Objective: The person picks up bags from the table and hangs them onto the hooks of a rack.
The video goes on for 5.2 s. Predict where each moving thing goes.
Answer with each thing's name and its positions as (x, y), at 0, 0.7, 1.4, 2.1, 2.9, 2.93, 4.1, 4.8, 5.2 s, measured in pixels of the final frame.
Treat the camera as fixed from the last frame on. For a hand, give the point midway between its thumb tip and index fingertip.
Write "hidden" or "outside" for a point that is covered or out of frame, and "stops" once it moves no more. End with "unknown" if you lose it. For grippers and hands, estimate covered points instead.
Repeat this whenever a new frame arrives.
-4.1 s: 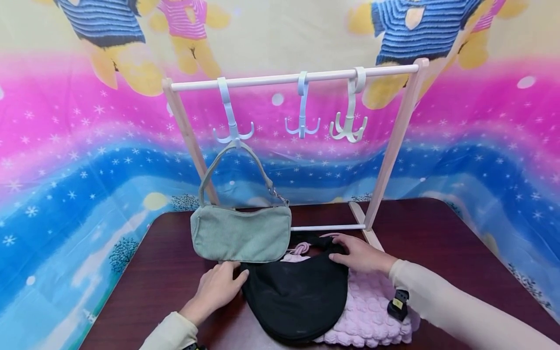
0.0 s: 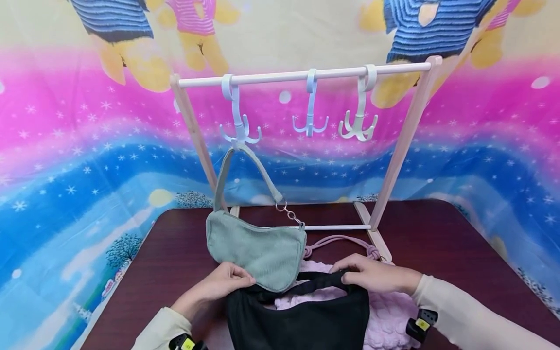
left hand: (257, 283) (263, 288) (268, 287) (260, 277) (253, 274) (252, 274) (248, 276) stops
right hand: (338, 282) (332, 274) (342, 282) (342, 258) (345, 262) stops

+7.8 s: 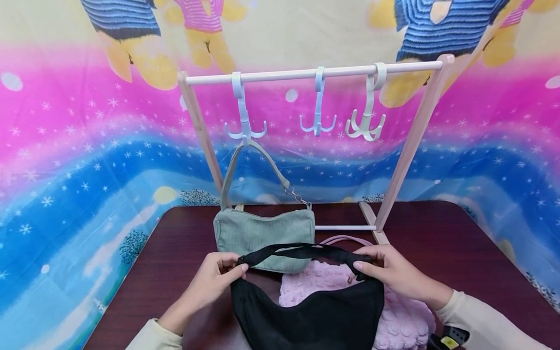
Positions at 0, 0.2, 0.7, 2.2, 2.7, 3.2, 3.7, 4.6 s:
black shoulder bag: (309, 318) (308, 317) (308, 314) (310, 310) (311, 307) (311, 306) (312, 303) (313, 296)
left hand: (249, 271) (248, 270) (247, 267) (248, 258) (247, 256) (247, 252) (249, 248) (249, 239)
right hand: (355, 265) (355, 264) (356, 260) (361, 249) (361, 246) (362, 241) (363, 236) (369, 226)

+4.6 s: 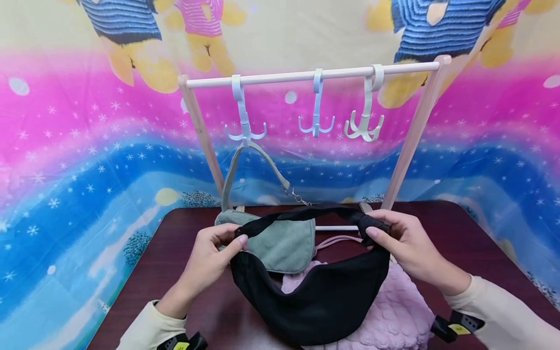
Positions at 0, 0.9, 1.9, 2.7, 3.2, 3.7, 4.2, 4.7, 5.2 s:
black shoulder bag: (313, 296) (314, 282) (315, 263) (316, 254) (314, 246) (313, 239) (314, 230) (313, 223) (310, 215)
left hand: (249, 239) (252, 227) (256, 209) (260, 196) (259, 185) (255, 175) (257, 165) (260, 152) (261, 141)
right hand: (368, 226) (372, 212) (376, 196) (373, 182) (371, 173) (369, 166) (373, 155) (372, 146) (367, 141)

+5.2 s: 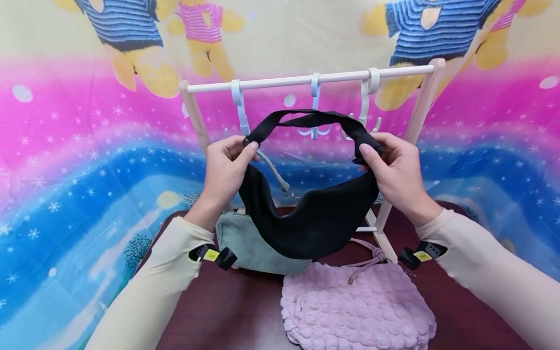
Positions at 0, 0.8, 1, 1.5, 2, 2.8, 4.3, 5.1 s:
black shoulder bag: (309, 216) (307, 210) (308, 212) (308, 215) (310, 219) (308, 229) (308, 238) (308, 241)
left hand: (260, 144) (264, 139) (265, 143) (266, 150) (267, 156) (268, 170) (275, 181) (279, 184)
right hand: (364, 143) (359, 140) (358, 144) (358, 150) (357, 155) (350, 164) (343, 176) (341, 178)

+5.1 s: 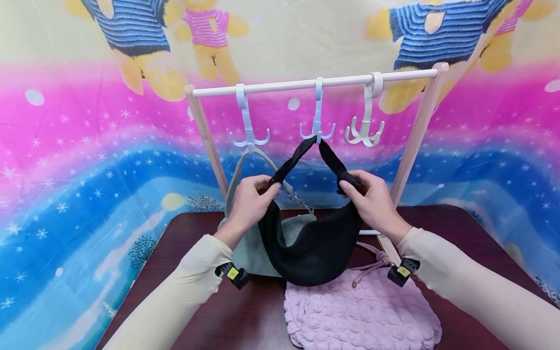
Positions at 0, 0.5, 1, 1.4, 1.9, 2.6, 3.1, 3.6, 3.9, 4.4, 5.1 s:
left hand: (283, 186) (286, 188) (290, 189) (288, 189) (287, 189) (285, 189) (281, 188) (276, 188) (273, 189) (269, 193) (260, 204)
right hand: (345, 180) (343, 182) (340, 183) (341, 182) (342, 181) (343, 181) (347, 182) (353, 182) (358, 182) (363, 189) (373, 201)

